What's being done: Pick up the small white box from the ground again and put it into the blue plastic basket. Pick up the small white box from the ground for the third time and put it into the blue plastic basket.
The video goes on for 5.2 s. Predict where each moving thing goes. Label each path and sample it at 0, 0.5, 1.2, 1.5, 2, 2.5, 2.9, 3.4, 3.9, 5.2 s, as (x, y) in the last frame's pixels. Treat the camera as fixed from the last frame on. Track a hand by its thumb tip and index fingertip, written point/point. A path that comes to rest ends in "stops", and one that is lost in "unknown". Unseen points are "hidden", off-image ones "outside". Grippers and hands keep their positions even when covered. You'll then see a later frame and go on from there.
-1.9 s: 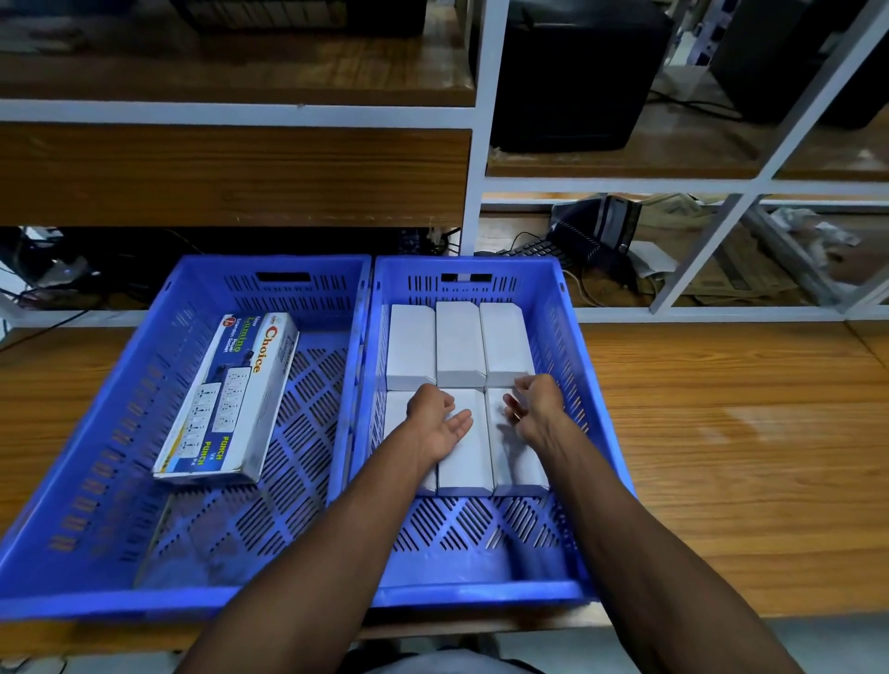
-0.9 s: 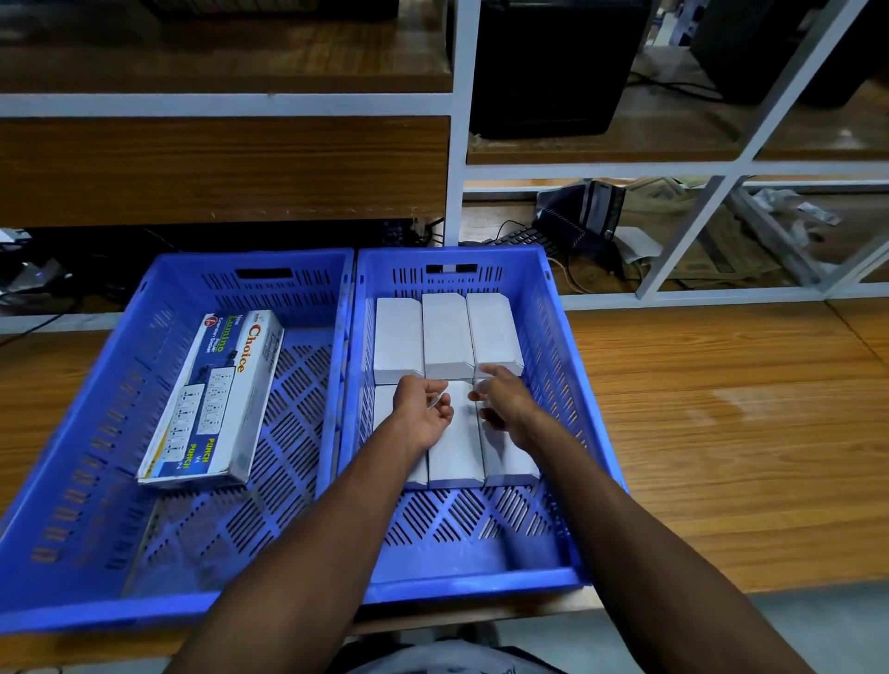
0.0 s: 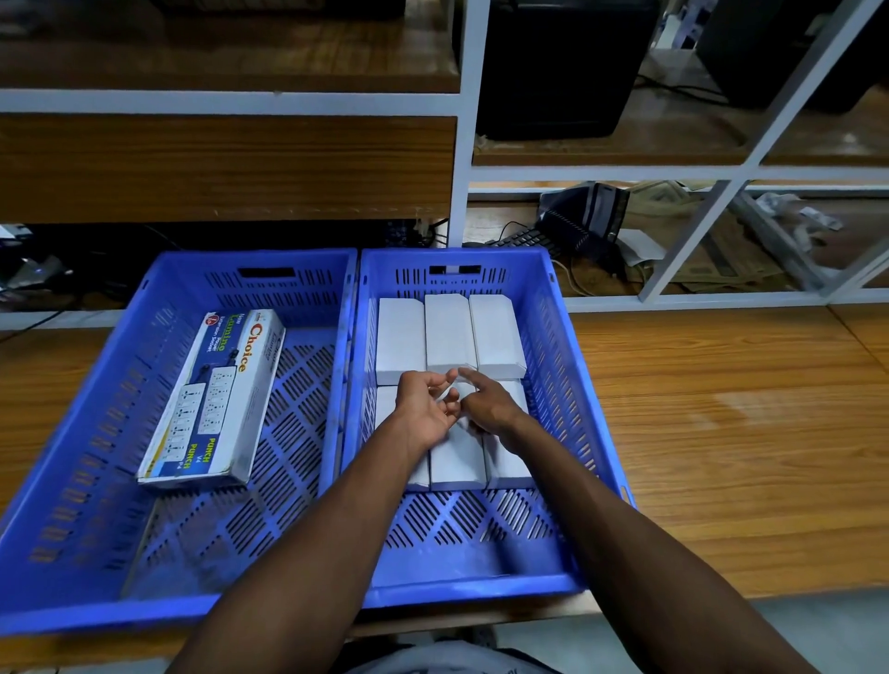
left hand: (449, 387)/(460, 376) (447, 389)/(455, 379) (463, 389)/(469, 381) (450, 392)/(454, 384) (450, 417)/(459, 411) outside outside outside outside outside
right hand: (475, 415)/(461, 373) (470, 413)/(451, 375) (494, 410)/(502, 373) (490, 412)/(498, 372) (492, 430)/(486, 419) outside outside outside outside outside

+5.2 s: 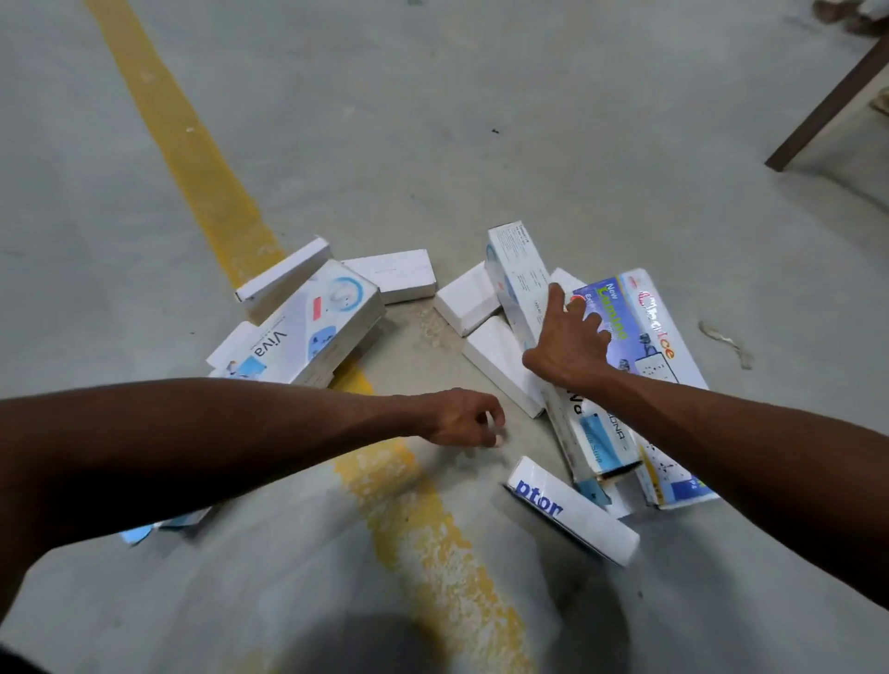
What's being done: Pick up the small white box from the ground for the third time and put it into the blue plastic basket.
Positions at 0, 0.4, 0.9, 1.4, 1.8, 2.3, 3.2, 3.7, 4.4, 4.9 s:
long white and blue Viva box: (556, 354) (453, 301) (409, 502) (430, 504) stops
small white box with blue lettering: (572, 510) (572, 510) (572, 510) (573, 514) (499, 445) (452, 416) (433, 416) (382, 346) (398, 360) (388, 340)
small plain white box: (501, 363) (501, 363) (501, 363) (501, 363) (501, 363) (505, 359) (475, 375) (437, 373) (444, 394) (426, 368)
blue and white Choice box: (646, 375) (646, 375) (646, 375) (646, 375) (646, 375) (646, 375) (646, 375) (646, 375) (666, 384) (564, 391)
left hand: (500, 440)/(499, 424) (419, 320)/(436, 364) (457, 440)/(477, 416) (453, 468)/(460, 447) (501, 423)/(474, 397) (450, 393)/(451, 400) (410, 353)/(431, 370) (432, 358)/(422, 357) (438, 374)/(442, 384) (424, 349)/(430, 358)
right hand: (532, 362)/(555, 296) (443, 287)/(499, 247) (404, 480)/(425, 441) (531, 506)/(539, 433) (510, 394)/(500, 398) (500, 400)/(529, 337) (505, 355)/(478, 369) (474, 356)/(460, 377) (581, 355)/(665, 286) (524, 374)/(580, 307)

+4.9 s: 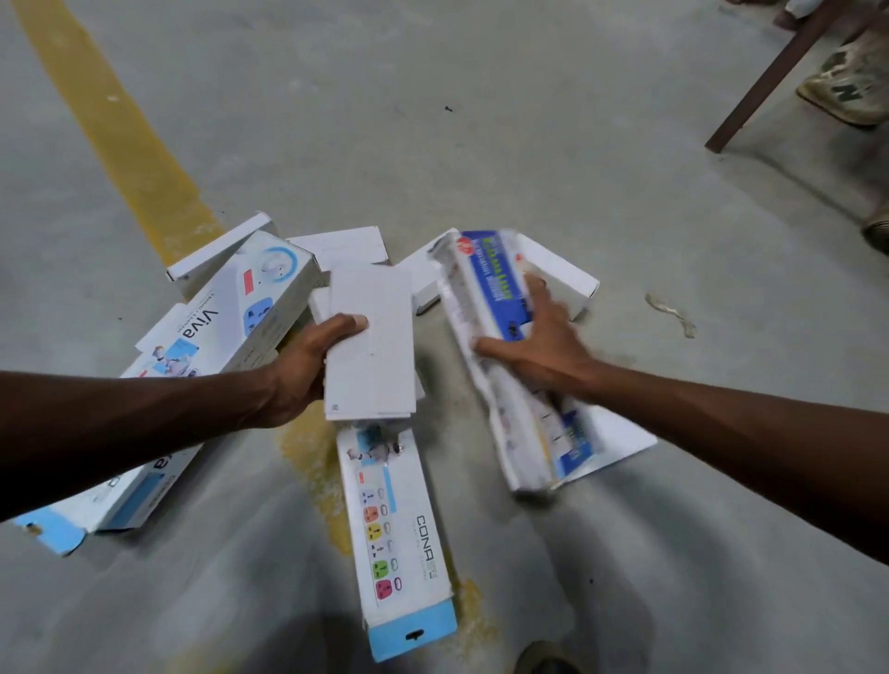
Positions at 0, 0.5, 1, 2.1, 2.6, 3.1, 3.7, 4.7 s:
small white box with blue lettering: (321, 306) (325, 306) (329, 306) (321, 308) (318, 305) (306, 242) hidden hidden
small plain white box: (371, 342) (345, 332) (373, 345) (366, 350) (367, 351) (370, 298) hidden hidden
blue and white Choice box: (514, 361) (468, 422) (468, 422) (468, 422) (468, 422) (468, 422) hidden hidden
small plain white box: (611, 439) (611, 439) (567, 447) (532, 320) (526, 329) (530, 259) hidden hidden
small plain white box: (514, 330) (514, 330) (514, 330) (514, 330) (499, 343) (464, 198) hidden hidden
left hand: (366, 320)/(376, 332) (340, 309)/(344, 309) (379, 326)/(382, 326) (361, 331)/(369, 336) (363, 329)/(371, 335) (367, 284)/(376, 295) unknown
right hand: (472, 344)/(528, 277) (460, 406)/(472, 342) (578, 481)/(539, 409) (536, 367)/(537, 282) (512, 378)/(532, 289) (498, 302)/(533, 219) unknown

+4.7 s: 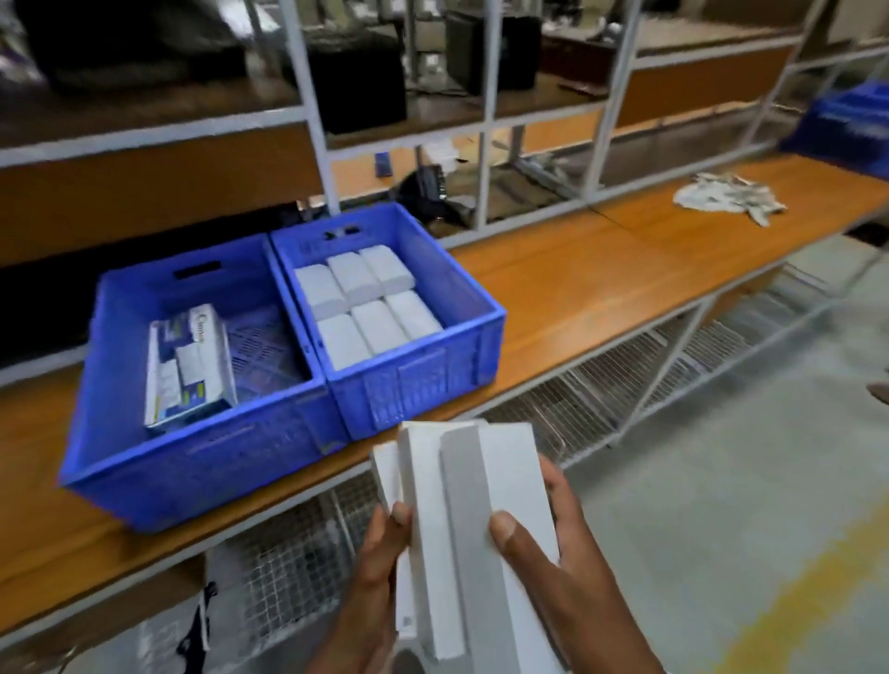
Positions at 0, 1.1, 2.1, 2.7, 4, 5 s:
small white box with blue lettering: (389, 484) (346, 134) (403, 173) (332, 107) (312, 96) (350, 164)
small plain white box: (407, 514) (357, 286) (401, 364) (401, 364) (401, 364) (407, 341)
small plain white box: (507, 535) (402, 251) (403, 343) stops
small plain white box: (435, 535) (376, 244) (394, 307) stops
left hand: (418, 507)/(428, 498) (363, 239)/(347, 257) (409, 315)/(399, 294) (338, 246)/(338, 261) (336, 252)/(325, 255) (377, 322)/(372, 298)
right hand: (502, 537)/(520, 447) (407, 250)/(405, 253) (422, 314)/(442, 318) (402, 296)/(408, 280) (376, 249)/(363, 273) (375, 246)/(386, 256)

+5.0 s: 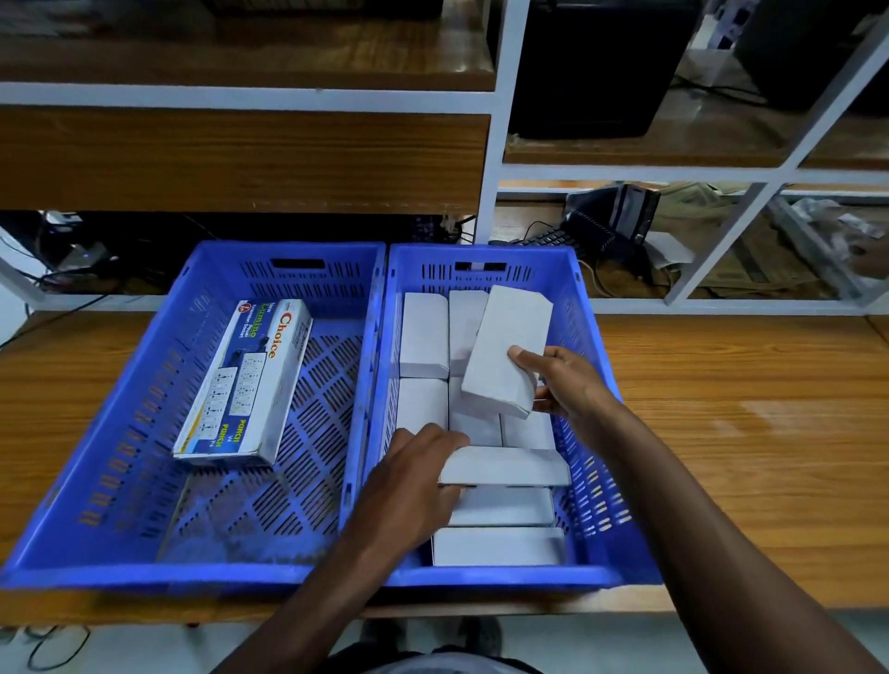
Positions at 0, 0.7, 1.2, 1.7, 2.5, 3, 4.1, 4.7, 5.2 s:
small white box with blue lettering: (506, 350) (403, 422) (411, 417) stops
small plain white box: (503, 467) (465, 527) (468, 526) (471, 521) (510, 432) (467, 423) (468, 425) (491, 420) (477, 415)
left hand: (462, 484)/(472, 438) (410, 556)/(423, 485) (413, 548)/(424, 484) (416, 534)/(429, 473) (491, 411)/(465, 378) (471, 414)/(450, 386) (427, 376)/(396, 347) (478, 445)/(480, 447) (497, 479)/(490, 465)
right hand: (510, 348)/(522, 355) (422, 429)/(453, 422) (421, 456)/(445, 398) (426, 416)/(451, 389) (483, 460)/(515, 389) (486, 429)/(508, 386) (532, 446)/(512, 446) (498, 431)/(514, 444) (483, 431)/(512, 416)

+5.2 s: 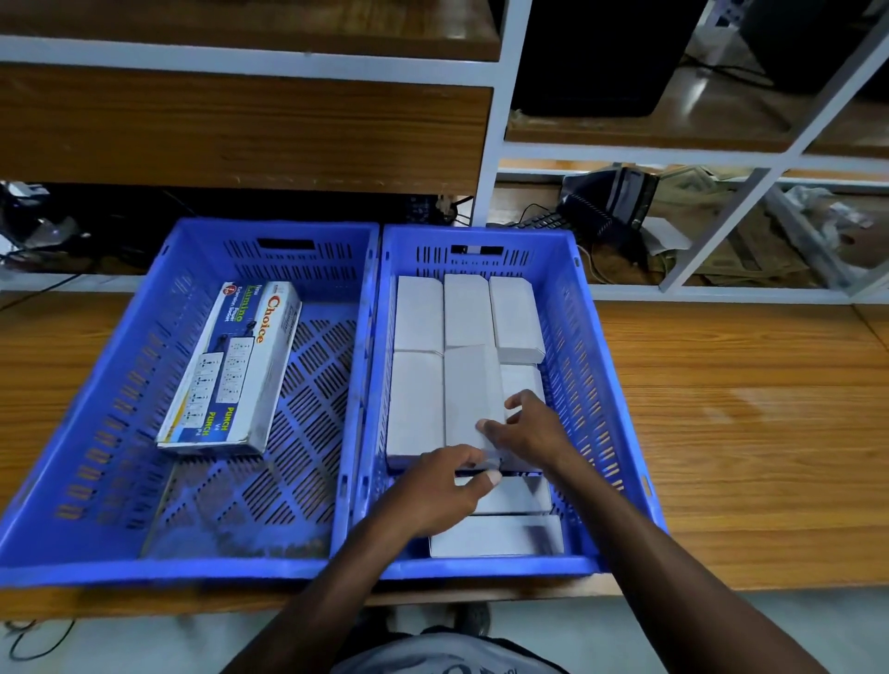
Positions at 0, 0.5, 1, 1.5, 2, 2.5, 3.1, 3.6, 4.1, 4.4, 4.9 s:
small plain white box: (506, 495) (506, 495) (506, 495) (506, 495) (506, 495) (485, 533) (550, 539) (548, 528) (553, 471) (511, 438) (561, 416)
left hand: (497, 470)/(488, 454) (503, 486)/(486, 470) (510, 466)/(489, 468) (513, 468)/(492, 467) (472, 478)/(457, 451) (471, 458)/(467, 447) (416, 419)/(452, 396) (427, 382)/(476, 389) (459, 422)/(444, 363) (478, 432)/(459, 398) (521, 447)/(497, 427)
right hand: (479, 419)/(509, 404) (490, 417)/(507, 398) (494, 423)/(506, 407) (512, 427)/(511, 413) (511, 530)/(502, 474) (510, 532)/(503, 479) (575, 449)/(545, 454) (563, 436)/(514, 441) (608, 373)/(568, 381) (525, 410)/(516, 413) (541, 407)/(577, 395)

